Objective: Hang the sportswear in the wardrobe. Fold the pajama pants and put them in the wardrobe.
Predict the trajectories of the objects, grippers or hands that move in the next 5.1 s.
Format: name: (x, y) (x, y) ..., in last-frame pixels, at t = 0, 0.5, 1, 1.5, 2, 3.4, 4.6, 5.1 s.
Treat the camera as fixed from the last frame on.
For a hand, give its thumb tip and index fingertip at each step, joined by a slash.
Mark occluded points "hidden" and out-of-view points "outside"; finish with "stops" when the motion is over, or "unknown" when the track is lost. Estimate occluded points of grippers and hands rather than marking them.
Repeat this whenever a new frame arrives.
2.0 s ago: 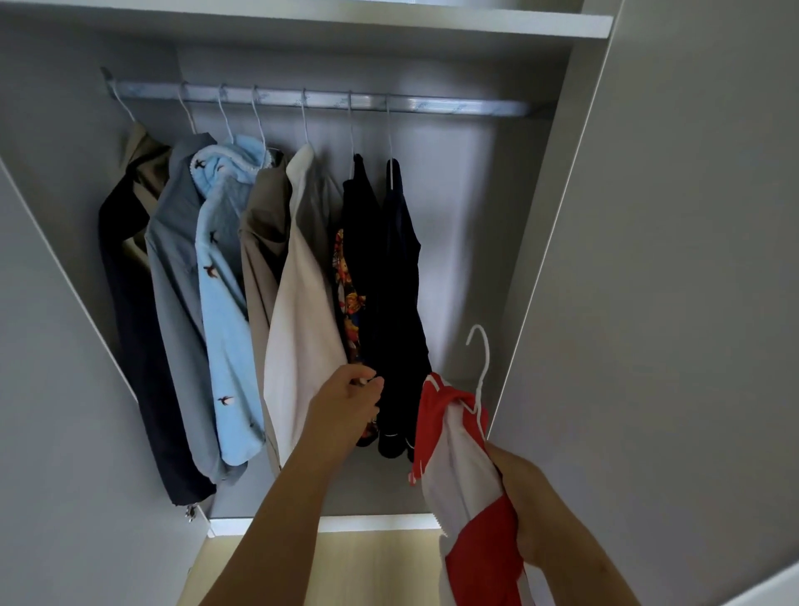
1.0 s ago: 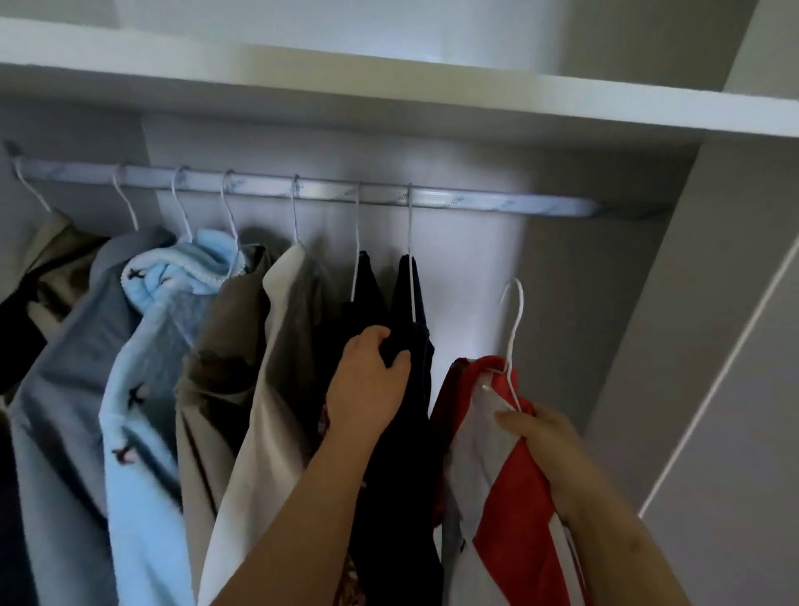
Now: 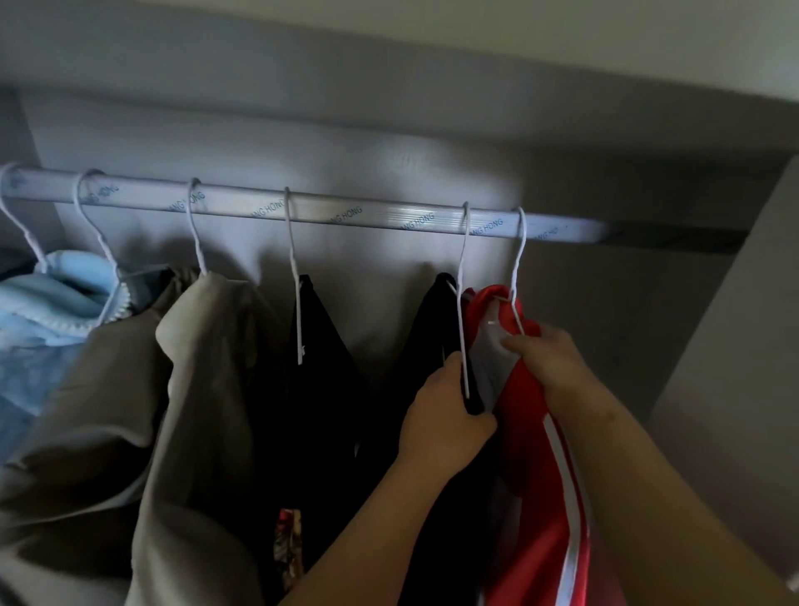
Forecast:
red and white sports jacket on a hanger: (531, 456) (541, 487) (541, 487) (541, 487) (541, 487) hidden hidden hidden
dark navy garment on a hanger: (437, 462) (444, 459) (426, 484) (431, 485) (431, 485) hidden hidden hidden
black top with colorful patterned sleeves: (315, 450) (333, 464) (343, 490) (353, 435) (353, 435) hidden hidden hidden
left hand: (490, 410)/(486, 364) (322, 372)/(278, 315) (342, 389)/(333, 329) outside/(327, 555) unknown
right hand: (497, 336)/(496, 331) (425, 356)/(444, 316) (422, 398)/(441, 356) outside/(440, 571) unknown

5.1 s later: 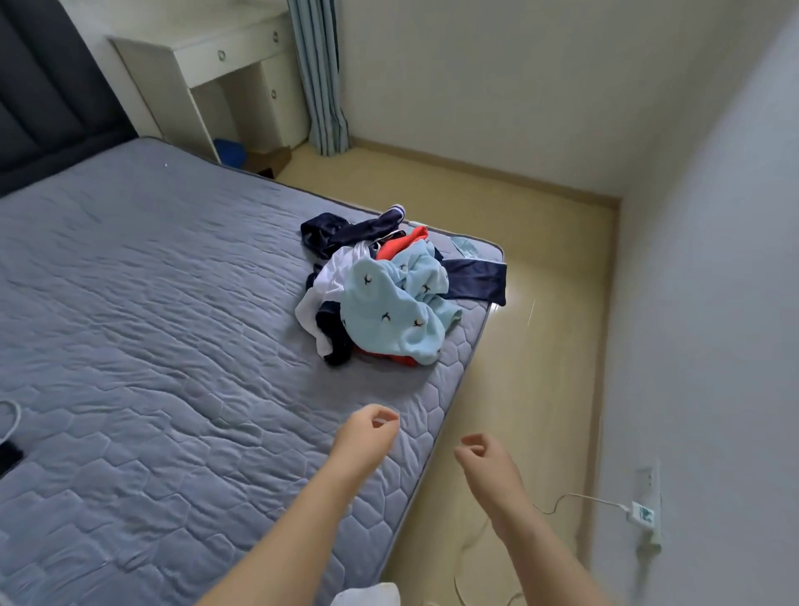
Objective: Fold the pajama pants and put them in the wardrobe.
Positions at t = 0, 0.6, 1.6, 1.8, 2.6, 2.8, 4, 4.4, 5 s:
light blue fleece pajama pants: (397, 306) (397, 306) (402, 296) (405, 289) (365, 243) (374, 242) (368, 213) (364, 218) (348, 219)
left hand: (392, 421)/(399, 420) (400, 277)/(405, 275) (374, 278)/(355, 280) (375, 271)/(372, 276) (286, 200)/(298, 180) (306, 232)/(279, 225) (288, 152)/(276, 155) (341, 177)/(331, 183) (302, 195)/(297, 187)
right hand: (457, 447)/(456, 439) (450, 274)/(449, 272) (433, 246)/(434, 254) (436, 245)/(430, 248) (360, 202)/(362, 211) (348, 160)/(348, 169) unknown

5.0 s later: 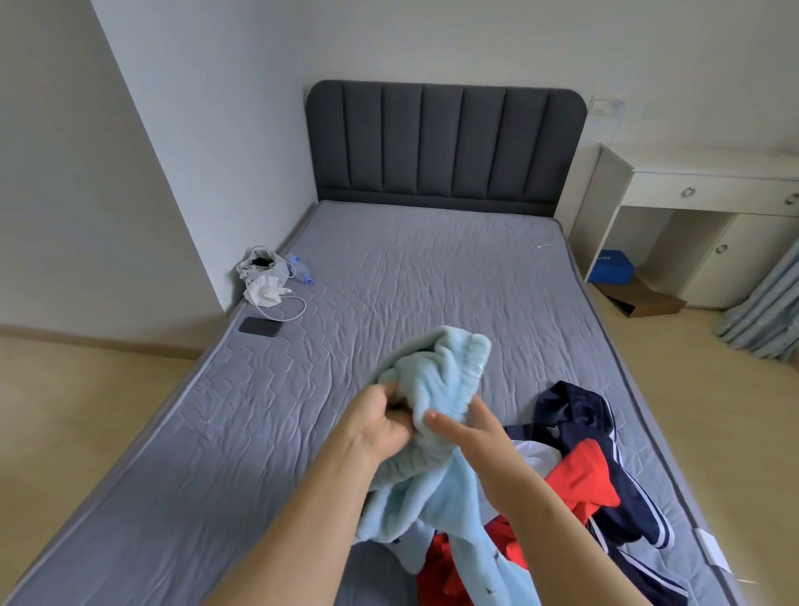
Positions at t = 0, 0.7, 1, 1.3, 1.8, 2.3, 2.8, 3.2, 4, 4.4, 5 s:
light blue fleece pajama pants: (434, 456) (448, 525) (452, 504) (445, 499) (416, 469) (440, 478) (439, 380) (437, 194) (454, 115) (409, 327) (384, 403)
left hand: (408, 386)/(424, 373) (422, 463)/(443, 404) (415, 406)/(424, 396) (437, 441)/(444, 379) (396, 318)/(387, 319) (461, 449)/(433, 343) (454, 303)/(458, 253) outside outside (398, 187)/(360, 195) (360, 297)/(355, 285)
right hand: (418, 417)/(425, 391) (465, 460)/(457, 475) (456, 446)/(454, 394) (447, 429)/(447, 420) (431, 475)/(447, 465) (445, 372)/(457, 390) (450, 247)/(458, 265) outside outside (482, 211)/(453, 175) (484, 296)/(475, 305)

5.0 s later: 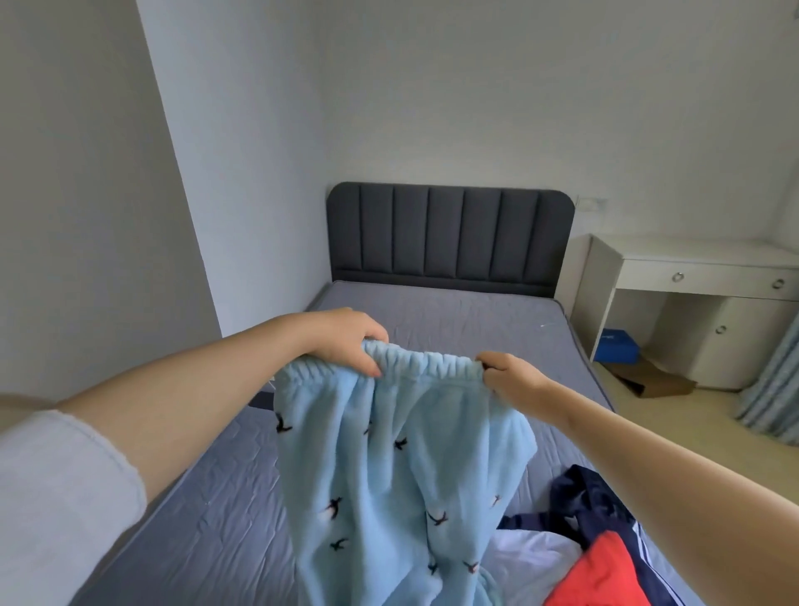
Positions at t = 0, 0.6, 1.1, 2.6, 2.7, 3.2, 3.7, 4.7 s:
light blue fleece pajama pants: (399, 475) (410, 474) (394, 487) (389, 331) (387, 358) (399, 417) (392, 411) (348, 313)
left hand: (380, 373)/(376, 363) (392, 370)/(404, 350) (373, 386)/(389, 379) (310, 175)/(316, 174) (339, 244)/(328, 249) (372, 297)/(356, 304) (420, 285)/(427, 292) (286, 203)/(296, 184)
right hand: (489, 374)/(481, 382) (476, 387)/(469, 373) (496, 410)/(485, 428) (452, 196)/(467, 194) (445, 255)/(457, 263) (438, 305)/(443, 325) (432, 272)/(414, 286) (374, 183)/(393, 147)

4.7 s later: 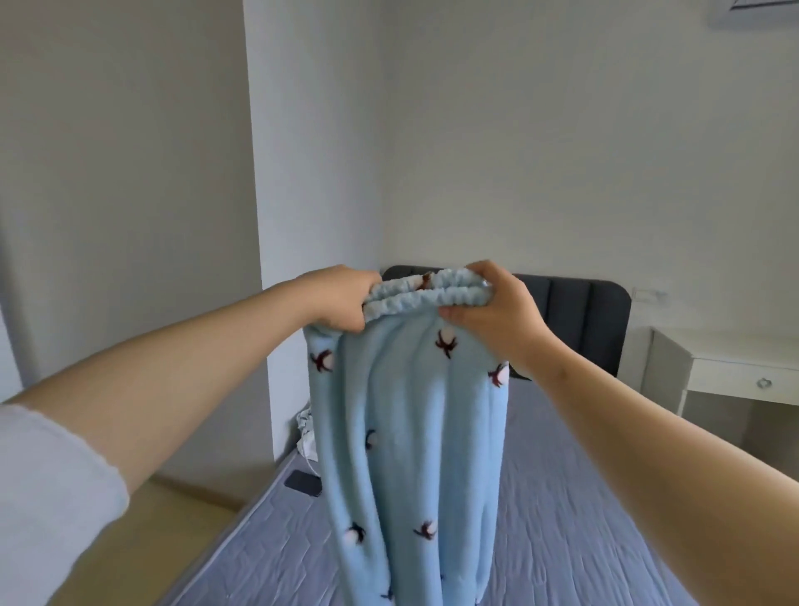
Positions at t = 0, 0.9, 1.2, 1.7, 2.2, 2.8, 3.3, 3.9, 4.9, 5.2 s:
light blue fleece pajama pants: (412, 437) (405, 334) (426, 328) (349, 387) (271, 291) (201, 574) outside outside outside outside
left hand: (357, 314)/(368, 298) (343, 224)/(354, 220) (314, 139)/(366, 191) (303, 311)/(301, 304) (263, 154)/(266, 144) (176, 478)/(194, 443) outside outside outside outside
right hand: (438, 304)/(457, 276) (476, 186)/(458, 191) (489, 167)/(448, 178) (405, 301)/(412, 306) (391, 159)/(383, 137) (358, 439)/(330, 429) outside outside outside outside

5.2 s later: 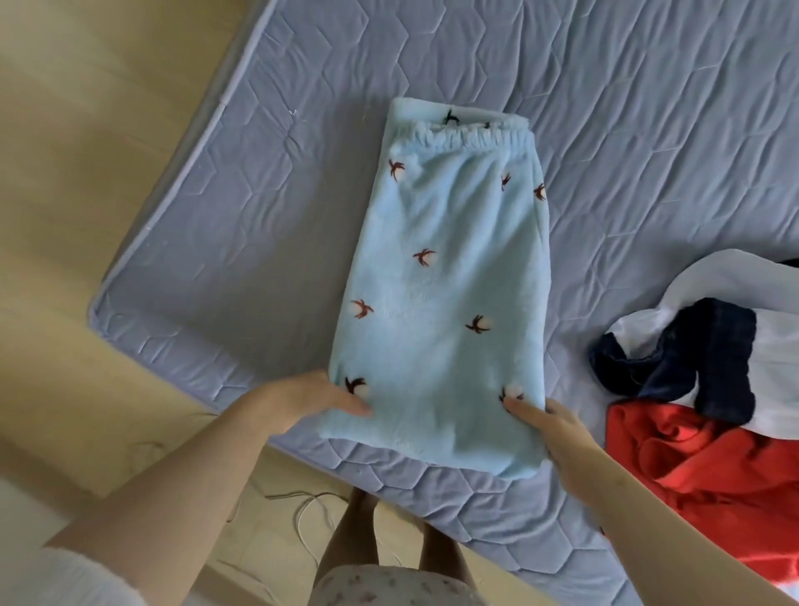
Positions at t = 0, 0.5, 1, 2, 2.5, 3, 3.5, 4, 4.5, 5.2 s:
light blue fleece pajama pants: (443, 294) (442, 303) (441, 302) (444, 281) (447, 273) (420, 418) (448, 313) (455, 302) (447, 305) (384, 381)
left hand: (380, 415)/(377, 386) (384, 395)/(371, 398) (406, 202)/(374, 187) (402, 445)/(398, 394) (378, 395)/(395, 386) (331, 509)/(330, 487) (392, 211)/(399, 155) (436, 303)/(434, 253) (400, 279)/(383, 242) (325, 333)/(336, 342)
right hand: (499, 402)/(503, 398) (503, 408)/(510, 409) (508, 228)/(532, 228) (439, 459)/(459, 410) (466, 412)/(452, 373) (469, 541)/(455, 523) (570, 255)/(585, 206) (475, 298)/(504, 264) (486, 301)/(540, 281) (476, 377)/(445, 392)

